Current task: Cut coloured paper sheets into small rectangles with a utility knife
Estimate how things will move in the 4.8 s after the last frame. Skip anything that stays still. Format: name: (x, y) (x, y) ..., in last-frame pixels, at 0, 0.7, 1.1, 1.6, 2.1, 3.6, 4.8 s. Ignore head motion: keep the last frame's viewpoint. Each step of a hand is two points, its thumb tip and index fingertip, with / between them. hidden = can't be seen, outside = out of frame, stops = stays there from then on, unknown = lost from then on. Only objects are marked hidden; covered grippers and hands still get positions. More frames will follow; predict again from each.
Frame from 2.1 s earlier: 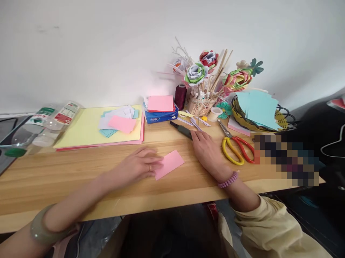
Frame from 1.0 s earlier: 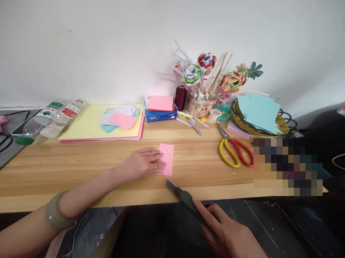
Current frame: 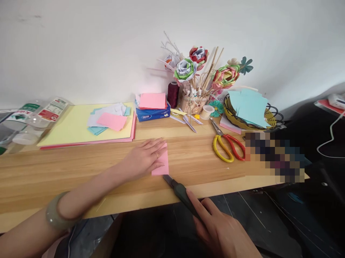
dark green utility knife: (186, 199) (188, 199) (187, 197) (187, 190) (186, 179) (183, 126) (192, 131)
small pink paper sheet: (161, 160) (161, 160) (162, 161) (162, 160) (162, 161) (160, 159) (102, 119)
right hand: (200, 216)/(187, 192) (200, 215)/(188, 197) (199, 213)/(189, 202) (198, 204)/(186, 191) (195, 192)/(185, 178) (186, 132)/(185, 118) (159, 109)/(158, 109)

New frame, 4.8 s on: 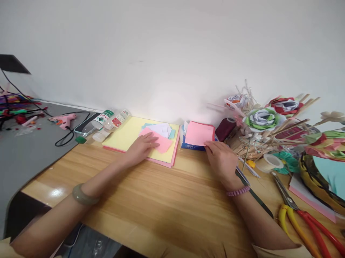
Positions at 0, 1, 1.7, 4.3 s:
small pink paper sheet: (199, 134) (198, 200) (196, 198) (192, 199)
left hand: (151, 146)/(159, 146) (182, 198)/(185, 206) (179, 191)/(176, 196) (167, 196)/(179, 192)
right hand: (207, 146)/(205, 144) (212, 214)/(209, 194) (214, 207)/(215, 206) (215, 211)/(207, 199)

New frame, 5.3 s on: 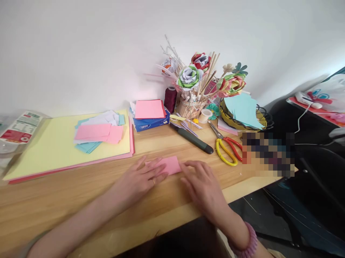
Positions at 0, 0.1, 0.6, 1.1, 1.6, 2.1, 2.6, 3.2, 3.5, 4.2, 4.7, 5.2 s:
dark green utility knife: (193, 139) (193, 139) (193, 139) (193, 139) (193, 139) (187, 138) (206, 197) (196, 205) (195, 203) (193, 201) (193, 200) (192, 196)
small pink paper sheet: (166, 166) (165, 165) (161, 168) (161, 168) (159, 169) (155, 171) (160, 167) stops
left hand: (151, 179)/(167, 174) (154, 181)/(167, 174) (135, 188)/(153, 181) (133, 186)/(152, 181) (131, 191)/(148, 185) (139, 179)/(150, 176) (160, 184)/(162, 174) (162, 183)/(163, 174) (164, 181)/(164, 175) (165, 170)/(161, 151) (165, 171)/(166, 154) (165, 171)/(167, 154)
right hand: (182, 176)/(179, 163) (176, 186)/(175, 169) (175, 192)/(175, 168) (175, 193)/(172, 171) (191, 176)/(188, 163) (196, 148)/(192, 138) (221, 212)/(208, 190) (218, 222)/(198, 201) (216, 219)/(197, 199) (209, 218)/(195, 197) (214, 219)/(198, 198) (209, 214)/(195, 192)

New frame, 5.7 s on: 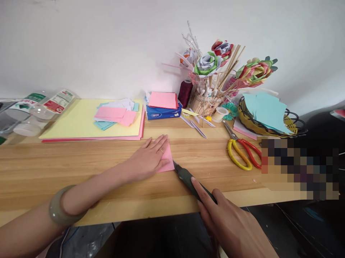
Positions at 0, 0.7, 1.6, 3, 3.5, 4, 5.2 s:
dark green utility knife: (193, 184) (189, 174) (185, 159) (191, 127) (204, 134) stops
small pink paper sheet: (167, 157) (167, 157) (167, 156) (163, 156) (139, 132) (116, 110) (116, 110)
small pink paper sheet: (162, 100) (162, 100) (162, 100) (162, 100) (162, 98) (164, 96) (169, 169)
left hand: (169, 159)/(169, 141) (169, 159)/(169, 140) (169, 160)/(166, 138) (161, 148)/(166, 143) unknown
right hand: (207, 200)/(196, 180) (200, 187)/(191, 169) (194, 172)/(186, 155) (192, 133)/(188, 120) (173, 109)/(172, 99) (171, 110)/(174, 107) (187, 169)/(187, 172)

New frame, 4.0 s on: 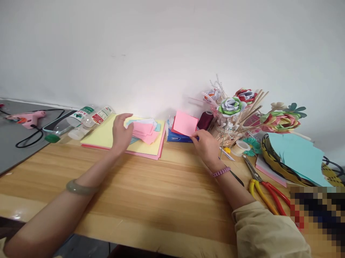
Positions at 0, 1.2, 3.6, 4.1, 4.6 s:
small pink paper sheet: (185, 123) (182, 200) stops
left hand: (132, 123)/(133, 115) (172, 198)/(163, 211) unknown
right hand: (190, 137)/(192, 134) (202, 205)/(201, 208) (202, 207)/(195, 197) stops

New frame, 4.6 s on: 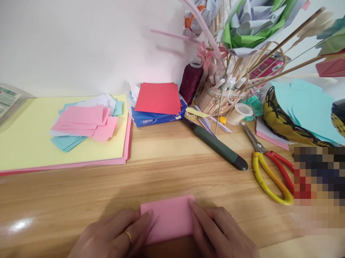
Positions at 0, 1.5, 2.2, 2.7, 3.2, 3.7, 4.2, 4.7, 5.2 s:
dark green utility knife: (218, 146) (218, 146) (218, 146) (218, 146) (210, 141) (222, 162) (216, 213) outside outside
small pink paper sheet: (168, 219) (163, 216) (165, 220) (152, 204) (152, 207) (158, 206) (159, 202) (160, 199) (161, 197)
right hand: (198, 216)/(189, 200) outside/(173, 212) outside/(174, 227) (219, 213)/(219, 180) (228, 155)/(219, 141) (234, 183)/(231, 158) unknown

